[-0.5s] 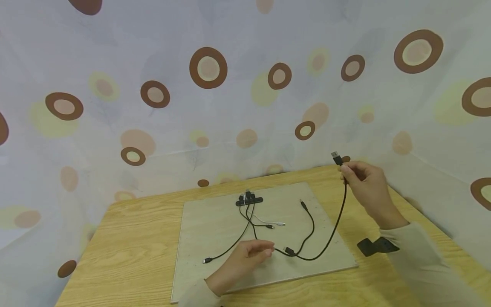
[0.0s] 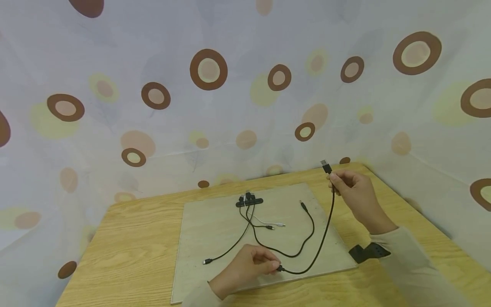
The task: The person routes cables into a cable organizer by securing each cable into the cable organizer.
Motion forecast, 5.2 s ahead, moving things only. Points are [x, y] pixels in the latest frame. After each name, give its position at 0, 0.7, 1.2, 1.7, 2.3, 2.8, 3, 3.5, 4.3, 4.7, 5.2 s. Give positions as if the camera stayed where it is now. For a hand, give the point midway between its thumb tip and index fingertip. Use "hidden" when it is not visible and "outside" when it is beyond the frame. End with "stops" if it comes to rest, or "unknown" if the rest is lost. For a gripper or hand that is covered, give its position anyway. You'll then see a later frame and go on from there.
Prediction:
black USB cable: [325, 236] [310, 242] [283, 246] [262, 240] [249, 234] stops
left hand: [283, 259] [271, 261] [248, 256] [231, 249] [224, 247] [218, 244] stops
right hand: [330, 177] [318, 185] [293, 195] [275, 196] [266, 196] stops

